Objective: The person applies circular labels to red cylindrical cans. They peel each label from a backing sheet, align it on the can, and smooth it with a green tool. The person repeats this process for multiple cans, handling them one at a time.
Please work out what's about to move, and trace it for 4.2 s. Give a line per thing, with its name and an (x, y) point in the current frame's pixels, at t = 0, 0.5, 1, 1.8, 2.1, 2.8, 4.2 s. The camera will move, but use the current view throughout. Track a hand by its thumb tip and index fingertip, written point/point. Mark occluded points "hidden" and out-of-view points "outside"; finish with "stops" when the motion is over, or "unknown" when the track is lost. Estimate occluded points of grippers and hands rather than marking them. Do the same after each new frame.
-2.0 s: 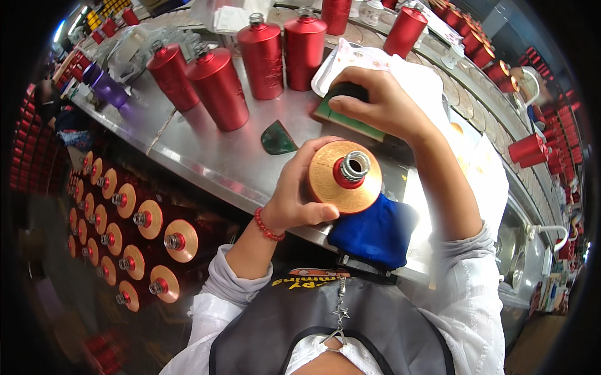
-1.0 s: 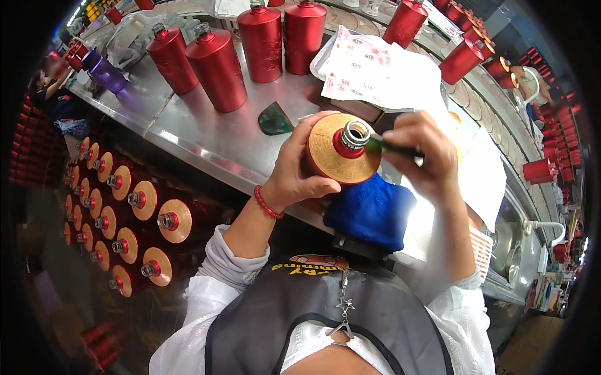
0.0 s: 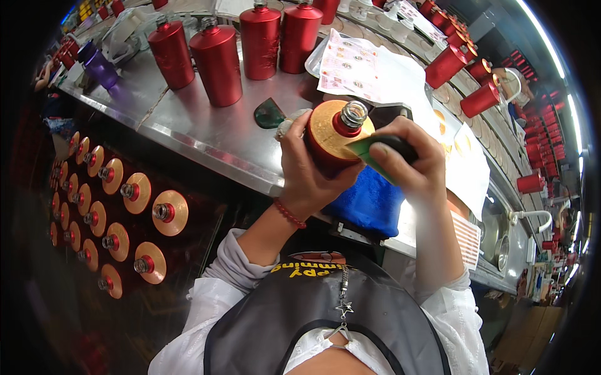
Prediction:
red bottle with gold shoulder: (335, 139) (338, 143) (338, 144) (381, 174) (383, 167) stops
green scraper with dark grip: (383, 154) (386, 120) (370, 89) hidden hidden hidden hidden
clear label with gold lettering: hidden hidden hidden hidden hidden (360, 86) (380, 72)
left hand: (360, 165)/(307, 114) (352, 178)/(317, 110) (344, 182)/(321, 101) (397, 130)/(391, 140) (399, 130)/(383, 129) (387, 150)/(370, 126) (413, 46)/(408, 50)
right hand: (371, 153)/(375, 143) (369, 109)/(370, 110) (364, 84)/(350, 72) (402, 175)/(395, 158) (406, 171)/(398, 158) (367, 54)/(372, 51) (414, 55)/(415, 52)

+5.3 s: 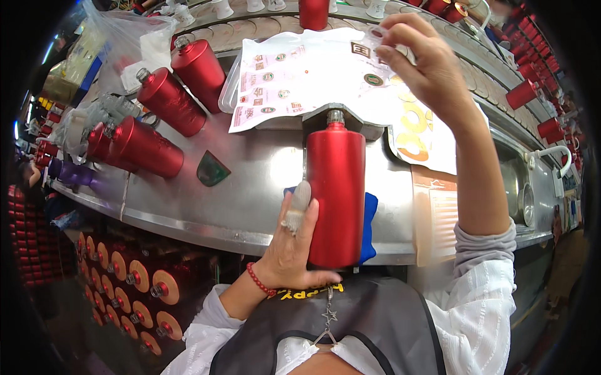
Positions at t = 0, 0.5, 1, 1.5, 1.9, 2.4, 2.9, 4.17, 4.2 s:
clear label with gold lettering: (371, 73) (345, 174) (337, 192) (337, 199) (338, 202) (337, 201) (337, 193) (339, 197) (339, 197)
left hand: (340, 280)/(316, 199) (305, 236)/(298, 174) (334, 242)/(316, 183) (344, 221)/(335, 163) (343, 211)/(335, 156) (338, 214)/(330, 158) (340, 243)/(319, 168) (338, 251)/(324, 166) (338, 252)/(325, 166)
right hand: (380, 52)/(389, 49) (365, 152)/(368, 142) (367, 145)/(370, 132) (347, 194)/(350, 153) (352, 197)/(355, 152) (351, 219)/(359, 168) (347, 244)/(367, 171) (346, 239)/(366, 165) (346, 242)/(366, 165)

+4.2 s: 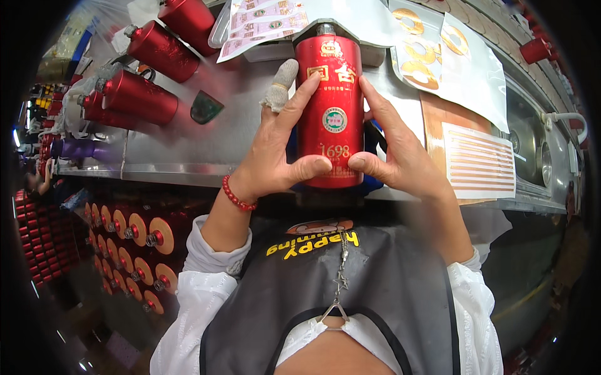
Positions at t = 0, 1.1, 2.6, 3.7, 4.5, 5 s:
green scraper with dark grip: (372, 138) (342, 25) (384, 129) (369, 161) hidden hidden
dark green rounded scraper: (206, 108) (206, 108) (293, 125) (276, 110) stops
clear label with gold lettering: (334, 112) (335, 113) (335, 113) (335, 113) (315, 112) (318, 109)
left hand: (334, 172)/(314, 77) (330, 176)/(284, 76) (285, 115)/(288, 94) (313, 172)/(317, 117) (305, 223)/(318, 180) (321, 203)/(299, 139)
right hand: (346, 164)/(363, 78) (341, 26)/(347, 15) (383, 113)/(382, 91) (369, 146)/(369, 133) (476, 123)/(469, 118) (466, 133)/(469, 130)

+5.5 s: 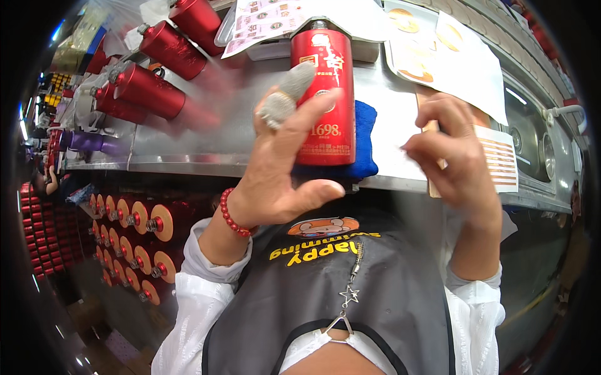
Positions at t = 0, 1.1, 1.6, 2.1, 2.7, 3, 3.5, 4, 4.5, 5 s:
thin gold strip: (434, 145) (329, 160) (331, 161) (328, 160) (328, 160) (329, 160) (333, 159) (342, 159) (346, 159) (352, 160)
left hand: (345, 182)/(333, 107) (306, 157)/(298, 162) (307, 156)/(297, 162) (302, 156)/(297, 161) (302, 156)/(300, 158) (301, 156)/(300, 158) (301, 182)/(298, 154) (314, 182)/(326, 175) (317, 175)/(335, 180) (319, 171)/(332, 180)
right hand: (417, 154)/(421, 147) (346, 160)/(362, 159) (348, 161)/(363, 158) (347, 161)/(361, 159) (349, 162)/(365, 159) (348, 161)/(366, 158) (351, 159)/(369, 159) (359, 151)/(365, 161) (362, 168)/(378, 165) (369, 167)/(383, 166)

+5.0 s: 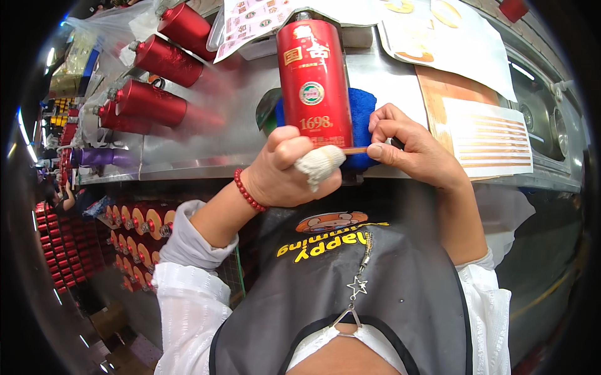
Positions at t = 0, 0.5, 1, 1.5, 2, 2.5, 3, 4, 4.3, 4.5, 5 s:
clear label with gold lettering: (311, 88) (290, 94) hidden hidden hidden hidden hidden hidden hidden hidden hidden
thin gold strip: (349, 151) (343, 151) (347, 151) (354, 149) (346, 151) (335, 152) (329, 153) (315, 154) (313, 154) (313, 154) (319, 154)
left hand: (318, 166)/(331, 173) (311, 172)/(322, 177) (316, 170)/(326, 175) (322, 166)/(334, 172) (316, 167)/(325, 173) (309, 171)/(321, 174) (341, 167)/(356, 156) (309, 156)/(282, 100) (325, 161)/(293, 101) (325, 161)/(294, 101) (325, 161)/(290, 97)
right hand: (367, 156)/(382, 154) (374, 154)/(388, 153) (373, 154)/(385, 153) (372, 154)/(383, 152) (365, 153)/(377, 154) (358, 152)/(372, 153) (360, 149)/(370, 149) (355, 168)/(329, 149) (356, 163)/(326, 151) (355, 164)/(327, 154) (359, 163)/(340, 142)

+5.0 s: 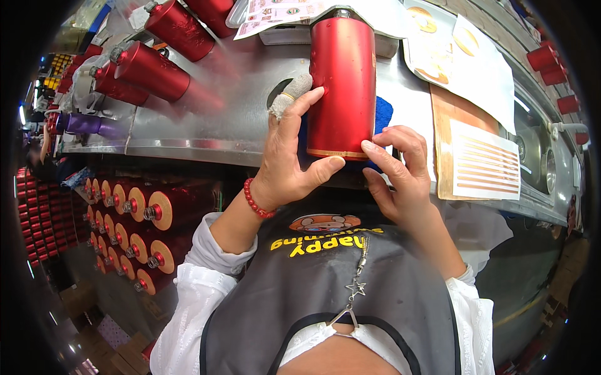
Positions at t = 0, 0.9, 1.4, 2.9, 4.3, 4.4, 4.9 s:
left hand: (343, 161)/(318, 91) (344, 166)/(337, 111) (339, 163)/(328, 124) (319, 170)/(324, 151) (309, 157)/(295, 113) (324, 156)/(305, 105) (321, 140)/(307, 89)
right hand: (371, 168)/(363, 145) (376, 172)/(370, 142) (358, 159)/(368, 119) (362, 162)/(365, 126) (354, 166)/(332, 154) (350, 169)/(327, 153) (368, 172)/(357, 149)

